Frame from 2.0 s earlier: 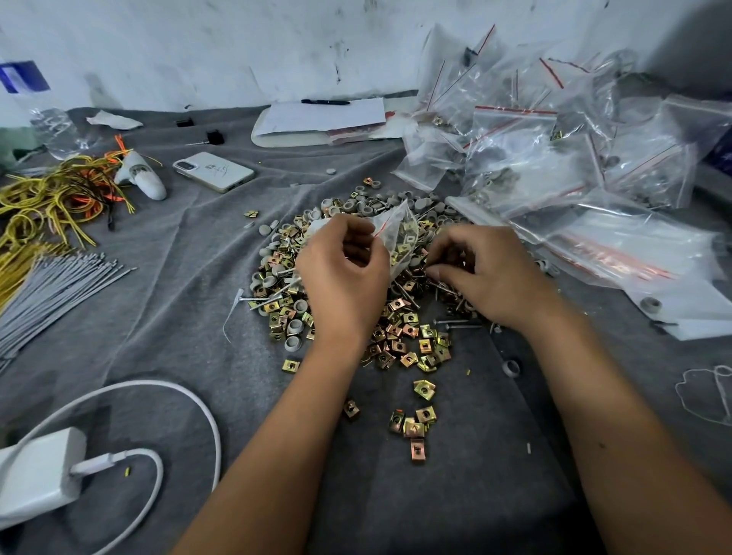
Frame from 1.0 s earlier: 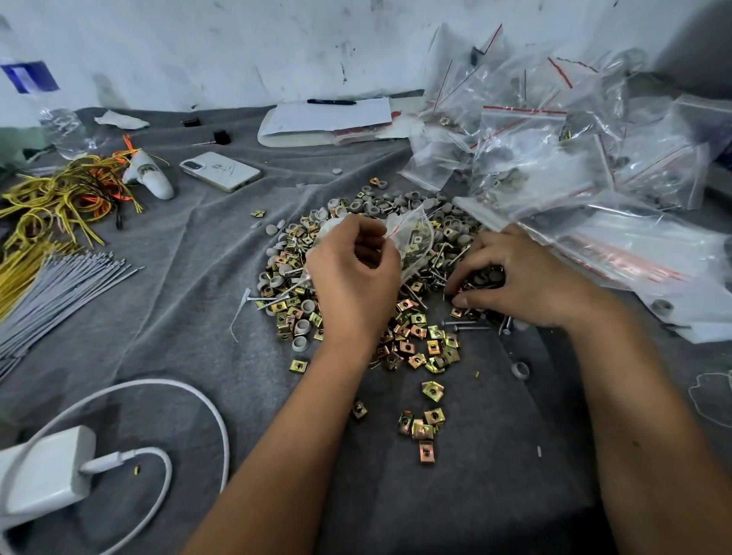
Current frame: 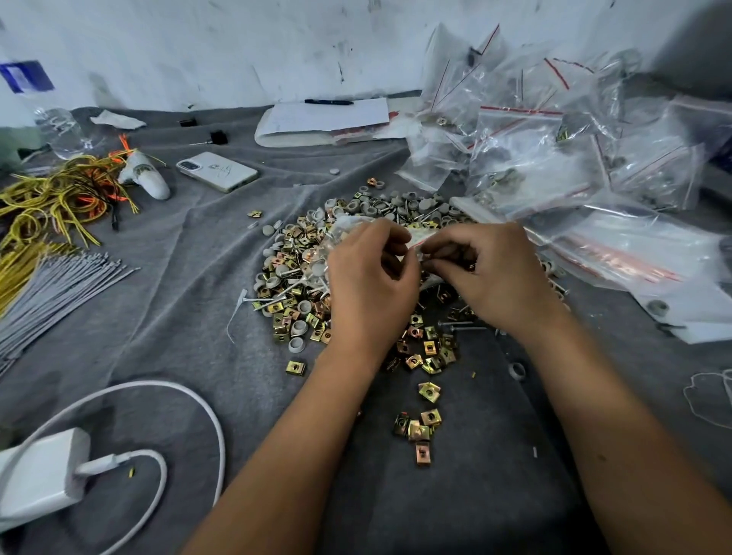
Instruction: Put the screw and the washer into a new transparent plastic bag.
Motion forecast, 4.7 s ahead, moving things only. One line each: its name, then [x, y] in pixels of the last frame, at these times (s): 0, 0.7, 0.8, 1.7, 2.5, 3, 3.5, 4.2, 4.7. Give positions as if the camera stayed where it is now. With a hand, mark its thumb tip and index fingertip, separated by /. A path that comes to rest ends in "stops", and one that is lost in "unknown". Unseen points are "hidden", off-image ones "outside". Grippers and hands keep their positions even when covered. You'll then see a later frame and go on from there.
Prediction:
clear zip bag filled with hardware: [409, 243] [432, 251] [435, 253] [433, 256] [441, 257] [438, 256] [433, 254] stops
left hand: [408, 249]/[406, 243] [413, 247]/[413, 243] [417, 250]/[416, 244] [410, 251]/[412, 244] [419, 254]/[422, 249] [421, 253]/[422, 248] [408, 247]/[410, 242] stops
right hand: [428, 266]/[422, 249] [478, 258]/[475, 249] [472, 282]/[470, 270] [469, 242]/[464, 234] [511, 302]/[498, 287] [464, 274]/[470, 261] [466, 277]/[473, 268] [480, 305]/[490, 307] [496, 311]/[471, 284]

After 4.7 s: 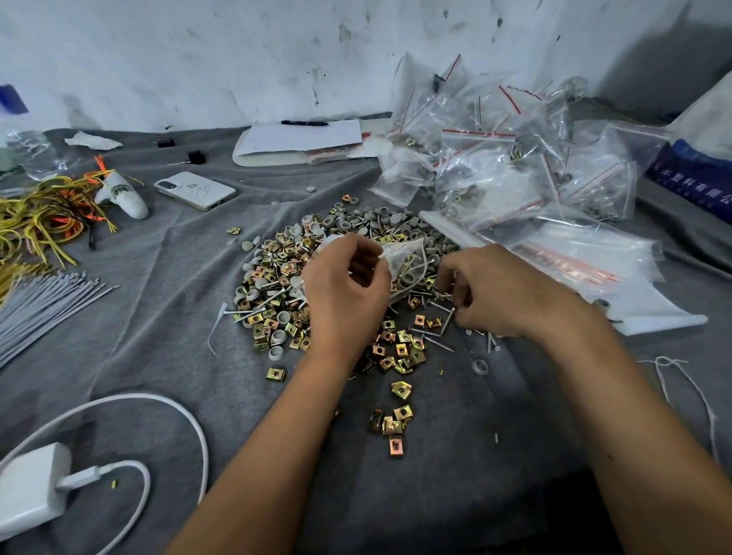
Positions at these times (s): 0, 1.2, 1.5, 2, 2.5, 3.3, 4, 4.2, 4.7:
clear zip bag filled with hardware: [400, 266] [420, 280] [411, 279] [420, 280] [420, 279] [412, 277] [378, 239] [388, 244] [390, 240]
gray plastic cap washer: [480, 367] [479, 360] [425, 280] hidden hidden hidden hidden hidden hidden
left hand: [381, 259]/[381, 255] [406, 274]/[404, 268] [403, 271]/[401, 264] [402, 270]/[402, 266] [403, 271]/[403, 267] [391, 259]/[391, 255] [336, 230]/[345, 240] [361, 254]/[360, 260] [337, 233]/[342, 251]
right hand: [461, 314]/[438, 290] [468, 349]/[472, 350] [423, 281]/[428, 277] [480, 301]/[493, 301] [497, 323]/[488, 322] [435, 235]/[432, 220] [402, 234]/[396, 242] [410, 227]/[407, 241] [424, 218]/[418, 236]

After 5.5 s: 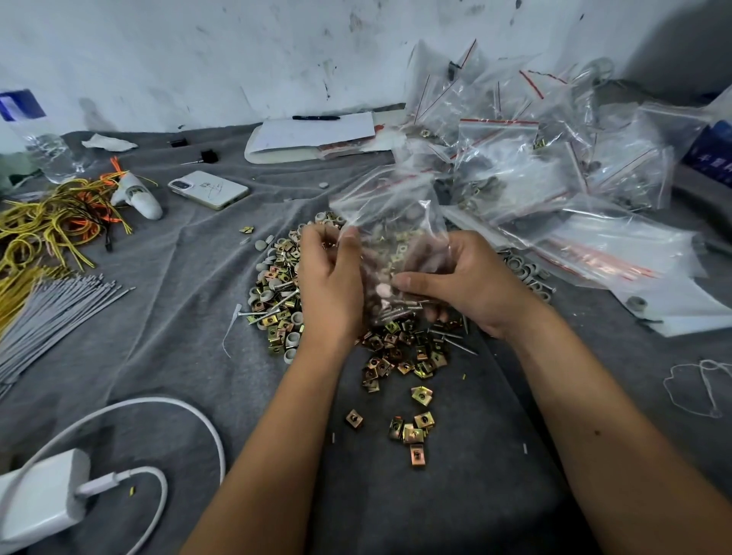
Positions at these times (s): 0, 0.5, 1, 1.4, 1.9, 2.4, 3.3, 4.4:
clear zip bag filled with hardware: [395, 246] [412, 289] [417, 322] [418, 321] [414, 316] [398, 320] [398, 315] [395, 330]
left hand: [350, 226]/[348, 242] [393, 264]/[384, 242] [412, 312]/[403, 286] [411, 309]/[398, 278] [420, 298]/[406, 280] [354, 241]/[365, 255] [356, 235]/[360, 248] [369, 248]/[369, 228]
right hand: [394, 278]/[406, 279] [441, 212]/[432, 230] [400, 260]/[406, 269] [407, 275]/[414, 267] [421, 242]/[425, 256] [420, 242]/[425, 244] [434, 222]/[426, 244] [401, 271]/[413, 240]

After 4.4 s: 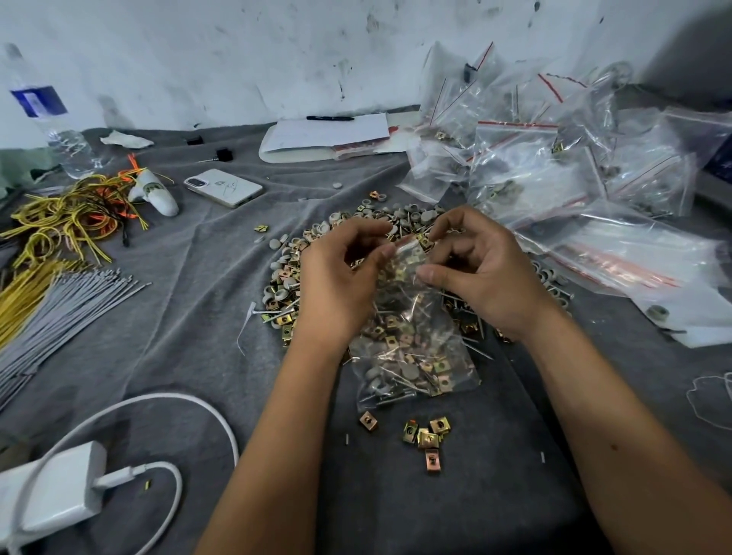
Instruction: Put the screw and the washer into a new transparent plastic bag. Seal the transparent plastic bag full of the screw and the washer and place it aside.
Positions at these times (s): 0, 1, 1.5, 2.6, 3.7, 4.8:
clear zip bag filled with hardware: [409, 332] [411, 340] [413, 340] [417, 335] [422, 311] [563, 160]
left hand: [385, 249]/[386, 229] [411, 263]/[404, 248] [410, 269]/[395, 251] [394, 261]/[393, 267] [368, 241]/[375, 246] [571, 209]/[565, 180]
right hand: [418, 273]/[430, 243] [417, 259]/[415, 257] [421, 257]/[419, 259] [431, 246]/[423, 258] [453, 227]/[449, 232] [609, 157]/[625, 152]

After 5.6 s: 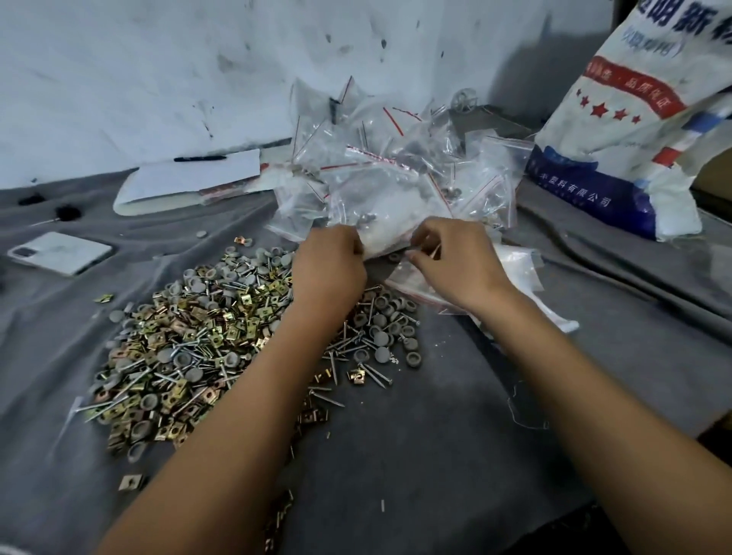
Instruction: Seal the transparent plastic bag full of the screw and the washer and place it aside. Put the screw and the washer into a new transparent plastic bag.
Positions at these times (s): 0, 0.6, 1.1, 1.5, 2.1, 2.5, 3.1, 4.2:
clear zip bag with red stripe: [400, 243] [411, 234] [398, 217] [264, 251] [116, 322] [134, 308] [203, 287] [218, 288]
left hand: [354, 254]/[356, 254] [369, 198]/[378, 201] [352, 205]/[355, 203] [237, 282]/[242, 273] [199, 306]/[182, 323] [204, 299]/[194, 316] [217, 313]/[233, 316] [219, 312]/[228, 330]
right hand: [408, 253]/[412, 244] [449, 220]/[453, 215] [438, 201]/[459, 174] [308, 212]/[329, 187] [207, 347]/[215, 317] [226, 332]/[234, 338] [231, 333]/[227, 343] [233, 323]/[226, 337]

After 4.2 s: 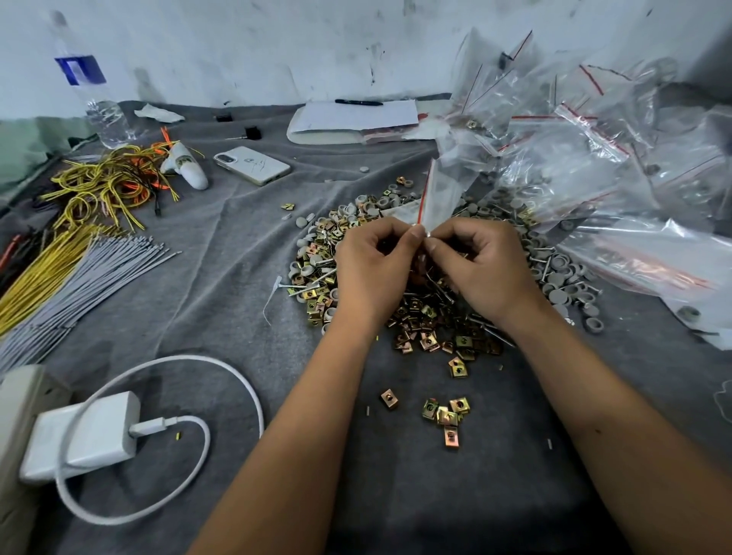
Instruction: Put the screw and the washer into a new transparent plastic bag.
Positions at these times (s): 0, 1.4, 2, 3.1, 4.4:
clear zip bag with red stripe: [423, 206] [444, 201] [256, 153] [351, 229] [331, 224]
left hand: [413, 230]/[418, 248] [419, 228]/[404, 230] [235, 207]/[233, 211] [360, 227]/[363, 222] [306, 210]/[319, 214]
right hand: [427, 242]/[422, 251] [460, 206]/[464, 212] [388, 261]/[395, 261] [383, 240]/[380, 225] [334, 319]/[341, 300]

